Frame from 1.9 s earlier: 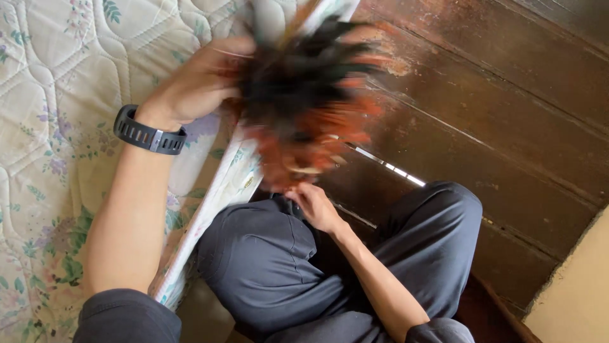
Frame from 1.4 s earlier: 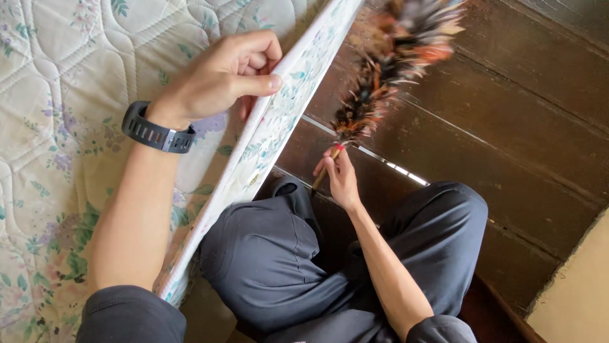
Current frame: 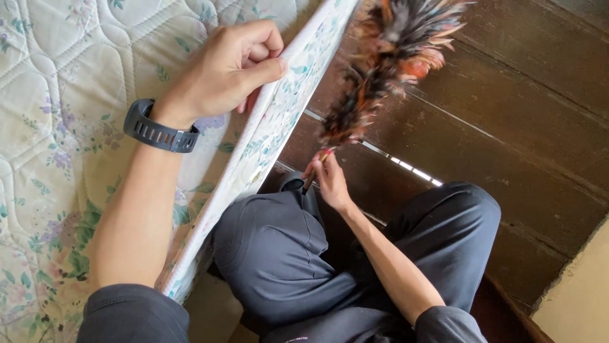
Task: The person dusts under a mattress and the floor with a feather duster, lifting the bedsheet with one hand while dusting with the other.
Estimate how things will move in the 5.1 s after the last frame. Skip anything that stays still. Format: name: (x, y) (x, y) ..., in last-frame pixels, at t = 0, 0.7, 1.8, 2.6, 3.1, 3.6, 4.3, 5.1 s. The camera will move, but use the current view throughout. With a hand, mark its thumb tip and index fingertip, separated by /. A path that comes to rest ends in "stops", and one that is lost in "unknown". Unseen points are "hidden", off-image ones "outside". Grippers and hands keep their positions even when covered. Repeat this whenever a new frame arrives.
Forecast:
orange and black feather duster: (377, 76) (403, 71) (377, 42) (342, 22) (415, 19) (388, 37) (387, 32) (382, 31)
floral quilted mattress: (112, 129) (113, 121) (115, 36) (164, 60) (158, 65) (160, 73) (150, 88) (154, 91)
left hand: (284, 67)/(272, 67) (284, 63)/(275, 69) (276, 47)/(272, 46) outside outside outside outside outside
right hand: (315, 162)/(313, 163) (321, 153)/(320, 152) (329, 116)/(327, 116) (302, 123)/(304, 126) (313, 114)/(307, 120) (330, 115)/(323, 121) (321, 119)/(315, 123) (322, 118)/(316, 123)

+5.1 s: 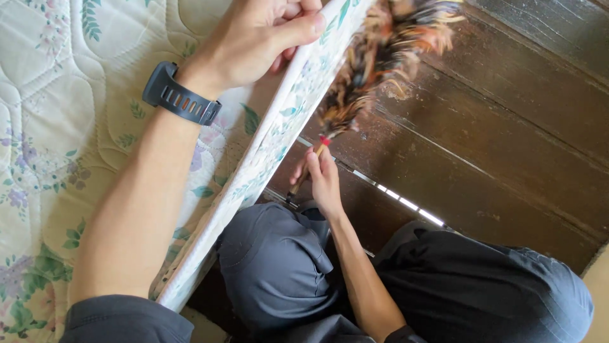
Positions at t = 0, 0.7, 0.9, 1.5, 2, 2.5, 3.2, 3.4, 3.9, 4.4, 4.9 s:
orange and black feather duster: (371, 71) (386, 70) (357, 61) (410, 79) (374, 76) (355, 75) (366, 84) (442, 57) (364, 57) (324, 51) (384, 42)
floral quilted mattress: (119, 133) (117, 130) (117, 129) (123, 123) (120, 123) (127, 111) (189, 48) (184, 36) (201, 37) (223, 76) (228, 66)
left hand: (320, 21)/(312, 37) (320, 24)/(311, 35) (315, 24)/(317, 28) (321, 24)/(313, 35) (315, 24)/(308, 35) (318, 24)/(308, 35) (313, 27)/(302, 38) (315, 25)/(300, 36) (348, 21)/(327, 24) outside outside
right hand: (309, 153)/(303, 158) (316, 151)/(309, 155) (291, 167)/(287, 174) (299, 161)/(293, 168) (310, 158)/(305, 163) (301, 160)/(297, 165) (323, 163)/(318, 167) (339, 134)/(331, 138) (325, 143)/(321, 147) (308, 147)/(304, 153) (320, 133)/(314, 139)

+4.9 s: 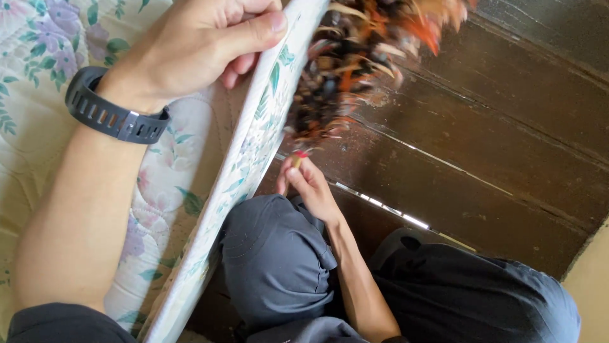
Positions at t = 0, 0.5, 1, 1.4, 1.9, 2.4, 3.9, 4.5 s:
orange and black feather duster: (347, 67) (352, 73) (324, 78) (292, 88) (359, 83) (311, 97) (330, 88) (333, 84)
floral quilted mattress: (152, 162) (151, 167) (154, 171) (152, 173) (160, 174) stops
left hand: (282, 25)/(268, 55) (279, 25)/(263, 56) (267, 36)/(255, 61) (231, 46)/(232, 54) (275, 34)/(260, 59) (273, 31)/(254, 59) stops
right hand: (290, 168)/(285, 174) (310, 159)/(304, 164) (295, 176)/(294, 181) (285, 187)/(282, 191) (303, 172)/(297, 177) (297, 184)/(297, 186) (290, 180)/(284, 186) (297, 172)/(290, 178)

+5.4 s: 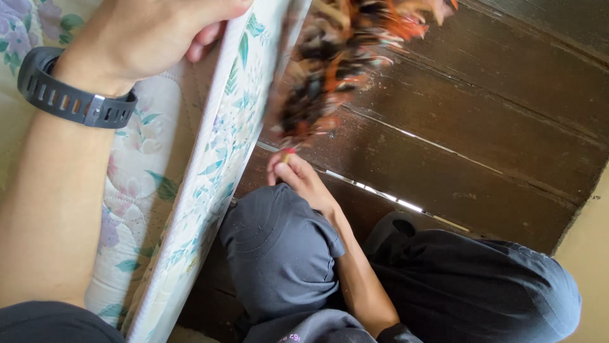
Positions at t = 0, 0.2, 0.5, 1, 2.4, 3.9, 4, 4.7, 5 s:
orange and black feather duster: (333, 65) (284, 81) (308, 77) (280, 83) (283, 80) (317, 70) (330, 69) (310, 71) (337, 71)
left hand: (240, 2)/(221, 36) (226, 1)/(214, 36) outside/(220, 35) (224, 7)/(213, 32) outside/(211, 35) outside/(228, 32) stops
right hand: (277, 167)/(270, 173) (270, 186)/(262, 189) (276, 180)/(271, 181) (275, 201)/(265, 192) (271, 189)/(268, 188) (284, 163)/(276, 167) (291, 156)/(281, 160) (279, 162)/(272, 167) (289, 156)/(281, 159)

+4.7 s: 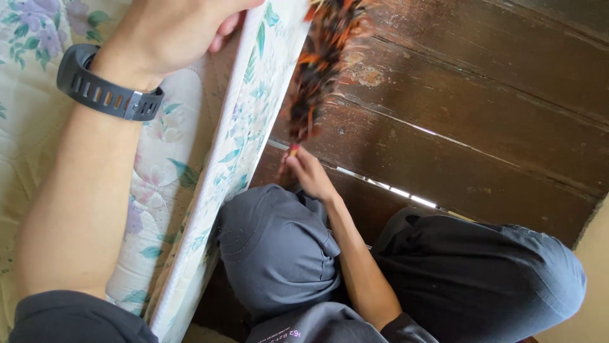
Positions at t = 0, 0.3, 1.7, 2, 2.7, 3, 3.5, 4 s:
orange and black feather duster: (319, 67) (345, 65) (339, 68) (297, 75) (308, 69) (319, 67) (309, 55) (342, 42)
floral quilted mattress: (150, 148) (153, 150) (153, 150) (155, 150) (156, 148) (155, 144) (164, 118) (171, 90)
left hand: outside/(235, 29) outside/(234, 31) outside/(234, 27) outside/(234, 25) outside/(242, 27) outside/(247, 21) outside/(254, 4) outside
right hand: (289, 158)/(283, 163) (299, 151)/(292, 154) (299, 161)/(292, 166) (278, 174)/(274, 177) (286, 158)/(279, 161) (298, 152)/(293, 156) (282, 150)/(277, 154) (319, 131)/(314, 135)

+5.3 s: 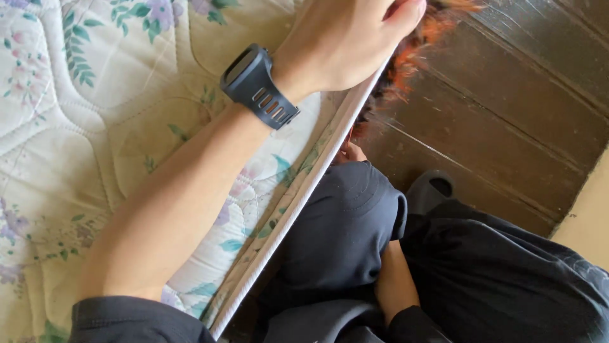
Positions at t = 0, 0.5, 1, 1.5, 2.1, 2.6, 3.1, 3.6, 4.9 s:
orange and black feather duster: (404, 57) (429, 47) (386, 46) (343, 59) (418, 42) (315, 70) (440, 21) (389, 27) (411, 26)
floral quilted mattress: (152, 124) (177, 124) (218, 111) (339, 132) (369, 89) (384, 93) (317, 81) (314, 80) (318, 76)
left hand: (410, 4)/(395, 15) outside/(391, 22) (420, 7)/(388, 34) (415, 11)/(388, 27) (377, 12)/(355, 36) (388, 20)/(376, 27) outside outside outside
right hand: (330, 146)/(324, 143) (332, 134)/(323, 132) (334, 129)/(327, 131) (312, 154)/(308, 157) (361, 123)/(351, 128) (325, 160)/(321, 165) (365, 111)/(356, 114) (352, 111)/(346, 116) (363, 112)/(351, 119)

